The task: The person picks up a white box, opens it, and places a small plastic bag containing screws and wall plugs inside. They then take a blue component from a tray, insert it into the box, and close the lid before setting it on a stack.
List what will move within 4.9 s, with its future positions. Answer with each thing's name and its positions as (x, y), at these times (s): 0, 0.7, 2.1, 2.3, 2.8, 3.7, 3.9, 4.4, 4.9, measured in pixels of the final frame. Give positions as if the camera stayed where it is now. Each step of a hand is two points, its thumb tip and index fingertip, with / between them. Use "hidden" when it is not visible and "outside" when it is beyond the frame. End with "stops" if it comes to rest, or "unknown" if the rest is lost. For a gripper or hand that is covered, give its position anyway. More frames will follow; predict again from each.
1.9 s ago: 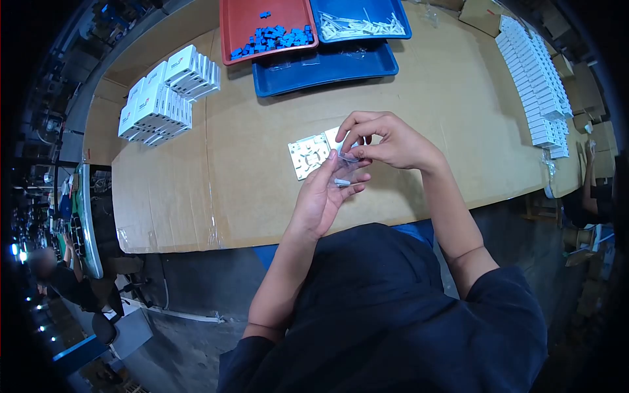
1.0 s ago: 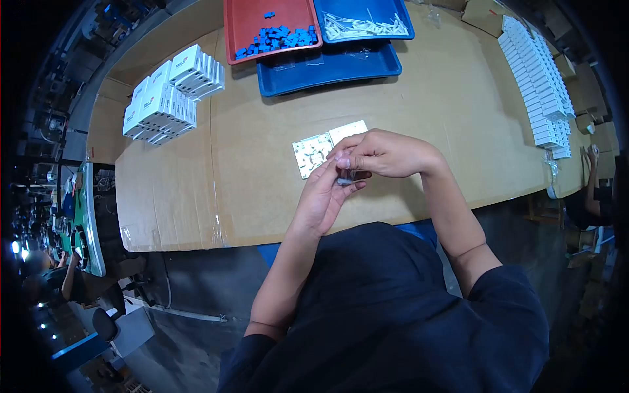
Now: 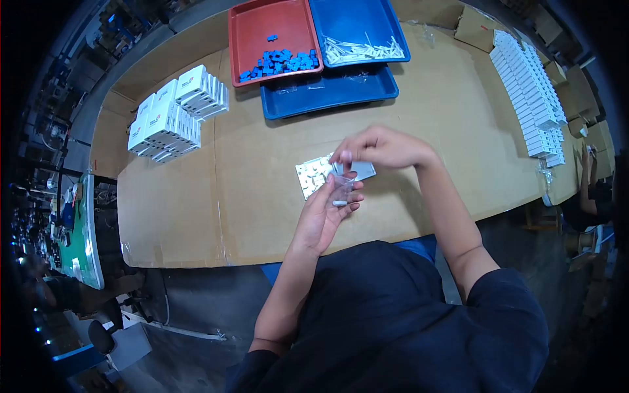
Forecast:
small clear plastic bag of screws and wall plugs: (341, 191) (339, 205) (353, 185) (354, 189) (340, 193) (325, 202) (325, 196) (336, 207) (341, 204)
left hand: (326, 177)/(350, 176) (324, 192)/(349, 189) (339, 169)/(362, 167) (338, 172)/(360, 170) (325, 177)/(348, 176) (312, 185)/(334, 181) (310, 183)/(334, 179) (322, 192)/(348, 190) (328, 190)/(351, 188)
right hand: (346, 156)/(341, 164) (342, 47)/(341, 46) (368, 163)/(367, 158) (365, 176)/(362, 170) (346, 184)/(341, 186) (317, 194)/(322, 198) (321, 170)/(317, 177) (356, 43)/(352, 40) (352, 46)/(351, 44)

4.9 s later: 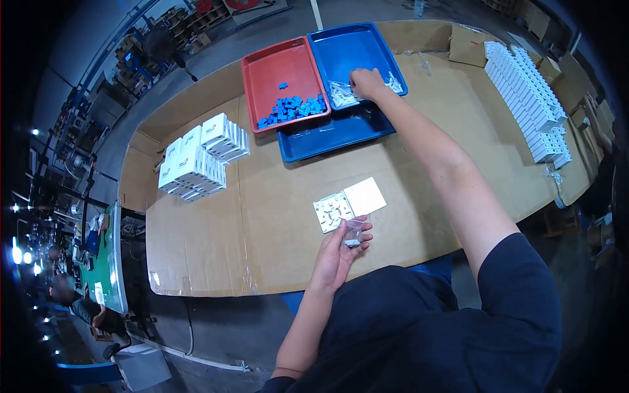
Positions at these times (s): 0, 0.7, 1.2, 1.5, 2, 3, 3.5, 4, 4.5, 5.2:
small clear plastic bag of screws and wall plugs: (353, 233) (351, 220) (352, 223) (354, 226) (356, 227) (348, 222) (346, 227) (348, 227) (348, 227) (348, 233)
thin white plastic stick: hidden (367, 145) (359, 200) (353, 217) hidden hidden hidden hidden hidden hidden
left hand: (340, 222)/(361, 219) (334, 208)/(360, 203) (334, 210)/(358, 206) (339, 213)/(360, 211) (341, 214)/(361, 212) (337, 223)/(340, 218) (333, 227)/(336, 224) (334, 224)/(335, 220) (336, 227)/(336, 223) (340, 232)/(338, 228)
right hand: (354, 86)/(353, 85) (372, 137)/(369, 132) (367, 193)/(365, 189) (359, 214)/(355, 211) (362, 221)/(357, 217) (356, 215)/(351, 200) (354, 220)/(352, 215) (357, 217)/(354, 213) (356, 216)/(354, 212) (351, 228)/(349, 223)

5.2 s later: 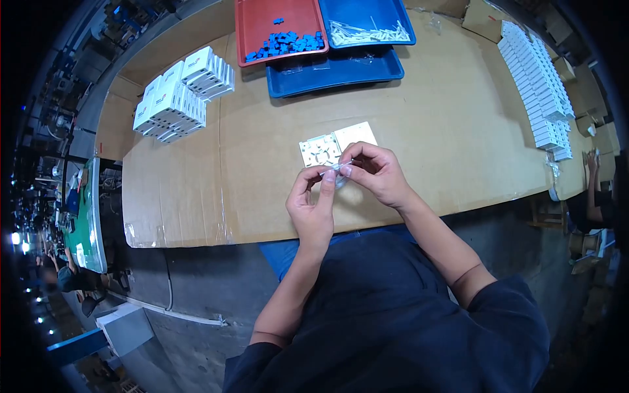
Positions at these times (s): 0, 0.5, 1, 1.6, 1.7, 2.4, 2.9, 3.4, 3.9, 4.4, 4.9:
small clear plastic bag of screws and wall plugs: (338, 176) (343, 177) (339, 175) (335, 159) (336, 158) (343, 153) (332, 156) (332, 158) (333, 156) (334, 155) (329, 156)
left hand: (330, 174)/(327, 169) (337, 174)/(336, 170) (329, 170)/(330, 165) (318, 159)/(327, 155) (317, 157)/(323, 150) (328, 157)/(330, 154) (321, 156)/(318, 150) (320, 162)/(314, 150) (323, 161)/(316, 147) (327, 162)/(320, 149) (321, 160)/(316, 145)

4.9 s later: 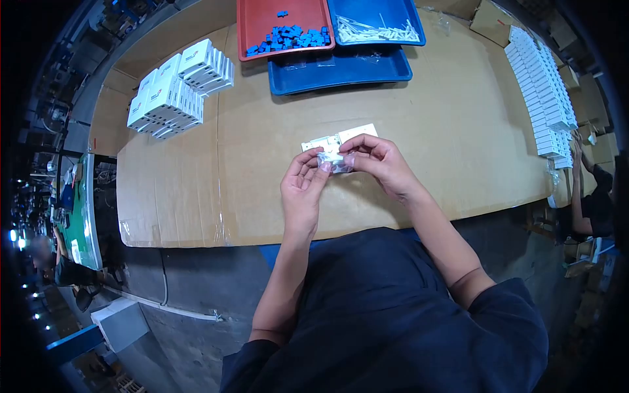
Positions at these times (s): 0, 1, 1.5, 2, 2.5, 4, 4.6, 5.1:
small clear plastic bag of screws and wall plugs: (335, 162) (322, 158) (323, 161) (329, 166) (331, 168) (307, 171) stops
left hand: (327, 166)/(321, 150) (302, 144)/(308, 133) (317, 158)/(315, 148) (319, 168)/(316, 160) (324, 182)/(323, 166) (328, 183)/(305, 148) stops
right hand: (348, 160)/(343, 150) (345, 141)/(335, 138) (339, 155)/(331, 150) (339, 162)/(337, 155) (341, 160)/(341, 158) (261, 43)/(260, 41) (261, 43)/(258, 40) (259, 46)/(255, 42)

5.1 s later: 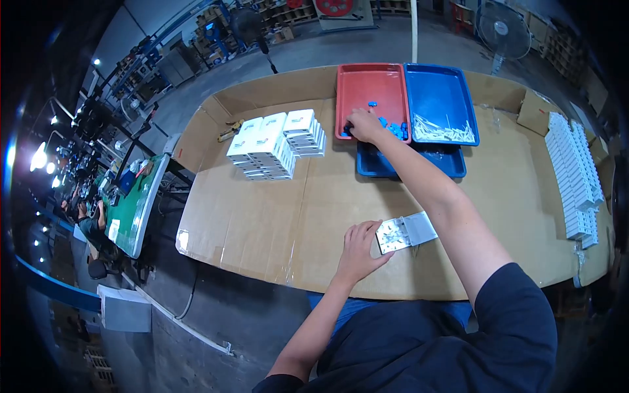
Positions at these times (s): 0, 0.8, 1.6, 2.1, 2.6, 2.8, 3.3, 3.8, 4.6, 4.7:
small clear plastic bag of screws and wall plugs: (392, 236) (392, 236) (392, 236) (392, 236) (392, 236) (392, 236) (369, 244) (392, 251) (408, 256) (408, 257)
white plastic box base: (392, 235) (392, 235) (392, 235) (392, 235) (386, 231) (386, 231) (367, 245) (384, 254) (405, 260) (406, 261)
white box lid with logo: (421, 228) (421, 228) (421, 228) (421, 228) (421, 226) (421, 228) (421, 235) (461, 203) (414, 237) (411, 238)
small blue plastic component: (347, 129) (397, 182) (381, 228) (380, 228) (395, 220) (395, 220) (384, 246) (395, 262) (418, 269) (419, 269)
left hand: (391, 253)/(380, 222) (388, 253)/(375, 221) (388, 253)/(375, 219) (387, 253)/(375, 220) (386, 250)/(376, 219) (385, 249)/(374, 218) (343, 236)/(364, 227) (366, 240)/(394, 235) (387, 241)/(412, 242) (389, 242)/(412, 242)
right hand: (353, 129)/(349, 124) (402, 177)/(398, 178) (385, 233)/(381, 222) (384, 236)/(380, 224) (422, 244)/(419, 223) (425, 243)/(423, 225) (425, 237)/(427, 221) (485, 194)/(462, 175) (415, 241)/(401, 231) (411, 244)/(401, 233)

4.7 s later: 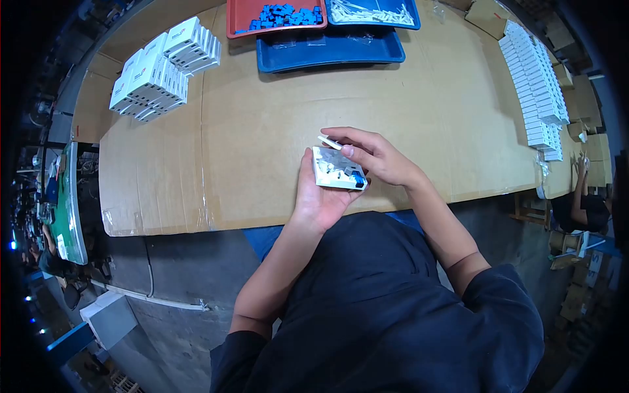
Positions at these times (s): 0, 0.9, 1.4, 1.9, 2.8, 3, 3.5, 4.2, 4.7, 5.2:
white plastic box base: (339, 170) (337, 174) (336, 177) (323, 189) (343, 177) (349, 163) (353, 160) (358, 157) (349, 166) (349, 163)
white box lid with logo: (334, 143) (332, 158) (323, 163) (332, 190) (352, 176) (363, 175) (371, 171) (366, 164) (359, 176) (360, 171)
small blue plastic component: (359, 179) (355, 182) (356, 182) hidden hidden hidden hidden (334, 161) (321, 178) (319, 174)
left hand: (311, 149)/(343, 144) (312, 152)/(340, 148) (312, 152)/(341, 148) (306, 159)/(340, 153) (340, 165)/(338, 136) (348, 178)/(343, 147) (351, 180)/(349, 154) (348, 179)/(342, 146) (343, 190)/(337, 159) (340, 186)/(336, 154)
right hand: (341, 148)/(325, 136) (328, 156)/(320, 154) (327, 160)/(321, 160) (340, 216)/(325, 163) (369, 159)/(358, 127) (368, 165)/(358, 145) (368, 163)/(357, 143) (352, 180)/(354, 148) (357, 188)/(353, 159) (354, 186)/(353, 156)

